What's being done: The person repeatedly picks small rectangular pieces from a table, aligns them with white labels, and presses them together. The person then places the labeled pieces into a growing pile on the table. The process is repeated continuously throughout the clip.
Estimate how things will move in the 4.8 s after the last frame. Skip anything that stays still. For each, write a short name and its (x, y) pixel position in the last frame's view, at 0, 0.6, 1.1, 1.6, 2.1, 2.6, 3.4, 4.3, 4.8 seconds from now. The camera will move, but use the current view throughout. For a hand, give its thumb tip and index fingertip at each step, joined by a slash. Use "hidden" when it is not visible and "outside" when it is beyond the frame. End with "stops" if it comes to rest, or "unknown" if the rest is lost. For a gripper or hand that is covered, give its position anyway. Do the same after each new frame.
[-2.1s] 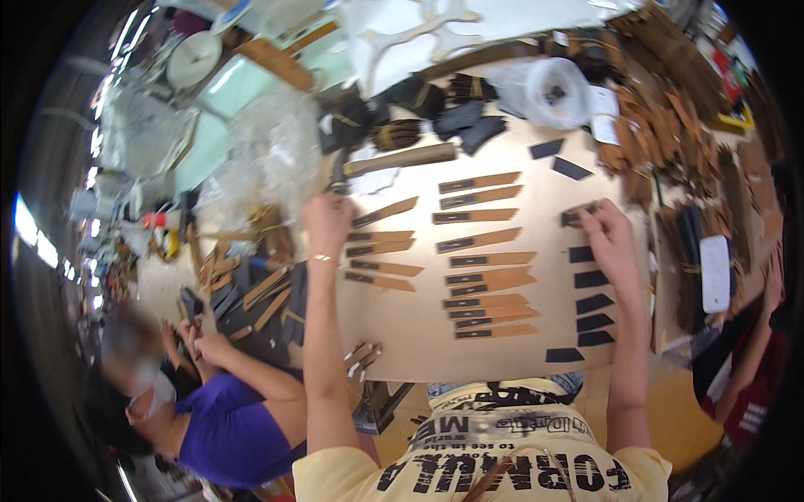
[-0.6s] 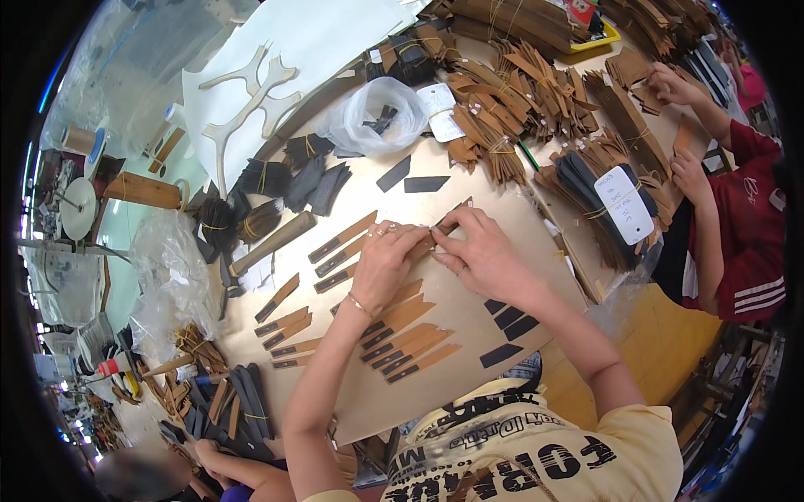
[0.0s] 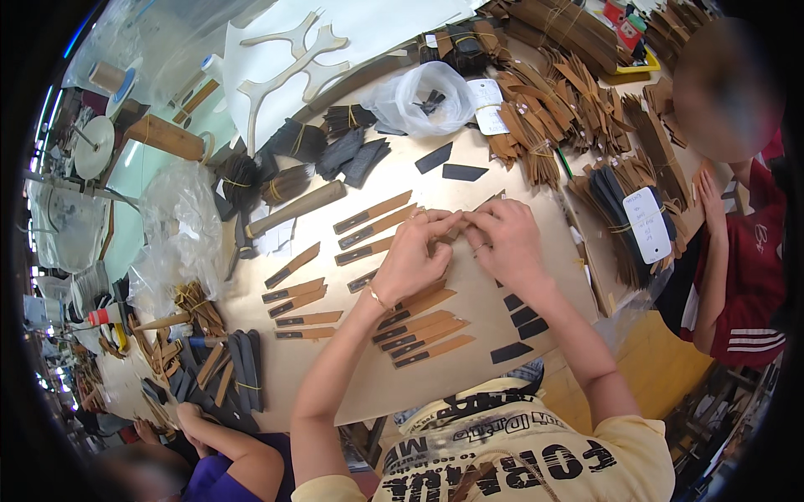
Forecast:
tan leather strip with black backing: (470, 217) (475, 210) (471, 207) (472, 216) (480, 210) (461, 217) (450, 226) hidden hidden
small white label: hidden (465, 229) (458, 221) (449, 213) (467, 230) (457, 223) (444, 213) (301, 408) hidden
left hand: (442, 243)/(460, 218) (450, 245)/(464, 222) (438, 244)/(454, 225) (434, 226)/(447, 208) (454, 241)/(459, 232) (442, 251)/(453, 241) (419, 249)/(435, 224) (303, 410)/(295, 397) (293, 394)/(284, 389)
right hand: (468, 232)/(472, 215) (473, 216)/(472, 205) (473, 201)/(473, 192) (476, 206)/(475, 193) (481, 206)/(482, 197) (464, 236)/(463, 220) (461, 218)/(469, 204) (454, 290)/(442, 263) (359, 335)/(345, 327)

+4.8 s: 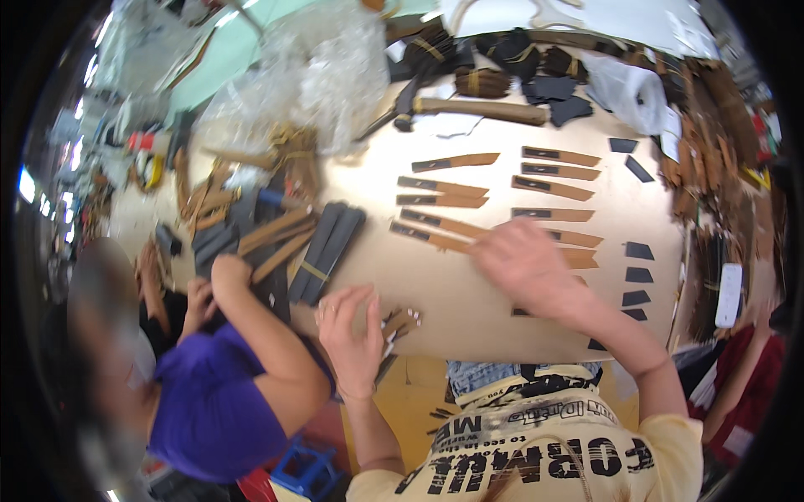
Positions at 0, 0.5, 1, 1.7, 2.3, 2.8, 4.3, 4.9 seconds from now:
tan leather strip: (433, 238) (461, 252) (618, 264) (590, 280) (609, 290) (620, 294) (618, 194) (617, 193)
black angled patch: (638, 169) (638, 169) (638, 169) (636, 169) (630, 190) stops
left hand: (373, 301)/(366, 291) (436, 274)/(429, 252) (597, 280)/(597, 271) (575, 294)/(576, 284) (592, 306)/(596, 297) (600, 304)/(609, 296) (600, 186)/(595, 175) (602, 187)/(597, 180)
right hand: (492, 265)/(482, 251) (477, 272)/(446, 229) (650, 255)/(638, 197) (629, 185)/(637, 167) (634, 211)/(636, 193) (632, 264)/(643, 241) (634, 201)/(646, 181) (633, 201)/(648, 180)

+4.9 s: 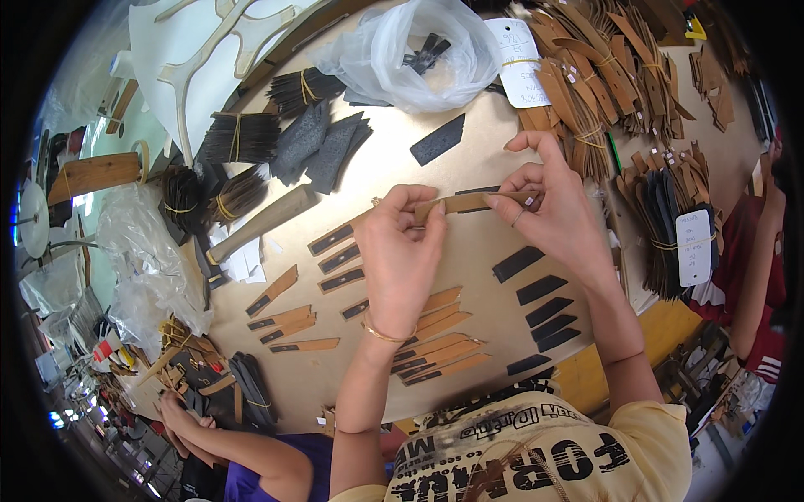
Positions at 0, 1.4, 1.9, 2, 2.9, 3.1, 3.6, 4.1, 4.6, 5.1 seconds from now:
tan leather strip: (467, 202) (473, 196) (476, 195) (476, 195) (463, 193) (461, 193) (460, 195) (463, 194) (462, 193) (479, 218)
black angled patch: (475, 198) (475, 198) (475, 198) (475, 198) (475, 198) (475, 198) (475, 198) (475, 198) (493, 192) (510, 212)
left hand: (441, 208)/(433, 198) (428, 227)/(446, 202) (427, 230)/(447, 200) (427, 230)/(447, 200) (464, 245)/(491, 206) (463, 244)/(489, 205) (477, 244)/(485, 206) (472, 246)/(490, 204) (472, 238)/(487, 202) (463, 230)/(454, 214)
right hand: (497, 198)/(512, 151) (508, 194)/(525, 147) (524, 190)/(543, 151) (523, 189)/(544, 152) (518, 196)/(535, 177) (517, 195)/(536, 171) (517, 203)/(542, 174) (523, 191)/(549, 164) (522, 207)/(503, 190) (503, 240)/(497, 213)

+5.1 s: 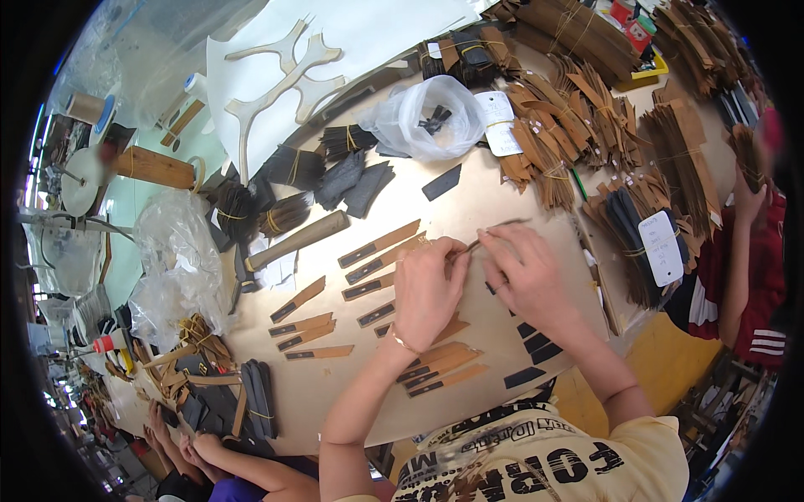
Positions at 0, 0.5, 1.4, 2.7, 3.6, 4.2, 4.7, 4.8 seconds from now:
tan leather strip: (474, 245) (477, 230) (467, 237) (472, 235) (472, 233) (464, 231) (472, 222) (471, 222)
black angled patch: (495, 231) (498, 223) (492, 217) (498, 215) (490, 215) (484, 216) (470, 214) (469, 214)
left hand: (462, 255)/(455, 243) (478, 258)/(481, 233) (489, 273)/(489, 243) (484, 274)/(491, 236) (481, 266)/(492, 230) (446, 247)/(437, 243) (464, 235)/(459, 231) (464, 235)/(458, 233)
right hand: (494, 262)/(487, 237) (520, 213)/(527, 198) (498, 244)/(504, 239) (512, 216)/(519, 216) (512, 230)/(505, 212) (465, 258)/(463, 226) (478, 220)/(481, 219) (478, 220)/(481, 220)

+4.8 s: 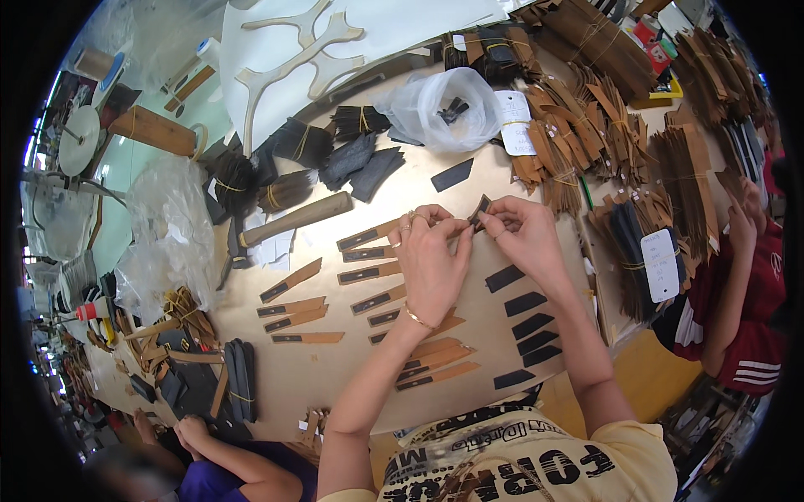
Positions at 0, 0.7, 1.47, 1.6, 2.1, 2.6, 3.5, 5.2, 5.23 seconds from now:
tan leather strip: (476, 218) (496, 207) (488, 210) (484, 210) (481, 210) (478, 214) (490, 193) hidden hidden
black angled patch: (481, 208) (500, 199) (493, 201) (488, 201) (485, 200) (481, 208) hidden hidden hidden
small white label: hidden hidden hidden (354, 252) (467, 223) (468, 229) hidden hidden hidden
left hand: (468, 230)/(461, 228) (462, 224)/(455, 219) (267, 271)/(265, 257) (333, 273)/(337, 255) (436, 236)/(464, 224) (434, 238)/(463, 225) (482, 346)/(481, 325) (322, 340)/(318, 326) (320, 341)/(317, 327)
right hand: (483, 217)/(485, 217) (504, 201)/(503, 202) (495, 204)/(497, 205) (492, 203)/(495, 203) (486, 210)/(488, 211) (485, 225)/(485, 218) (512, 204)/(514, 186) (521, 422)/(514, 416) (527, 401)/(520, 394)

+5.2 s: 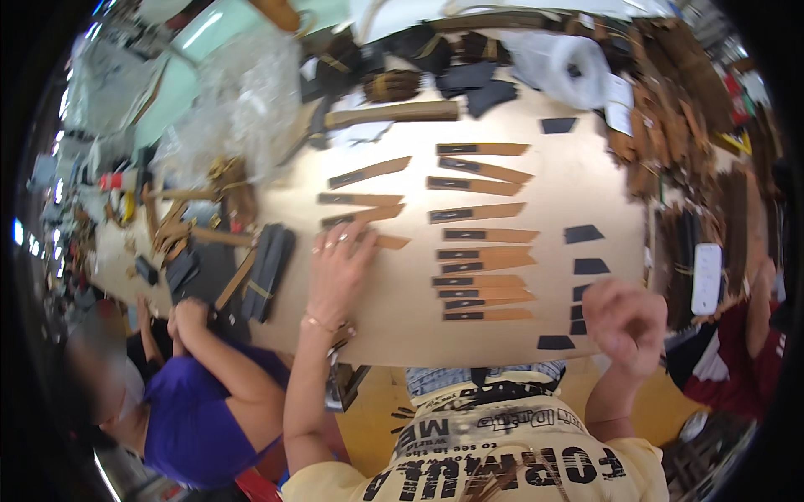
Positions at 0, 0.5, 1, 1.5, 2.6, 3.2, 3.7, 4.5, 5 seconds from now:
tan leather strip: (374, 238) (471, 248) (573, 259) (575, 243) (569, 237) stops
left hand: (370, 250)/(373, 233) (467, 279)/(479, 266) (543, 268)/(543, 254) (539, 260)/(553, 247) (528, 264)/(553, 240) (525, 272)/(550, 238) (527, 271)/(548, 238) (529, 261)/(549, 237) (547, 249)/(557, 228)
right hand: (604, 342)/(601, 332) (599, 280)/(598, 241) (601, 263)/(598, 255) (592, 246)/(600, 224) (590, 240)/(599, 222) (594, 241)/(606, 220) (597, 239)/(610, 219) (591, 268)/(589, 236) (570, 269)/(577, 241)

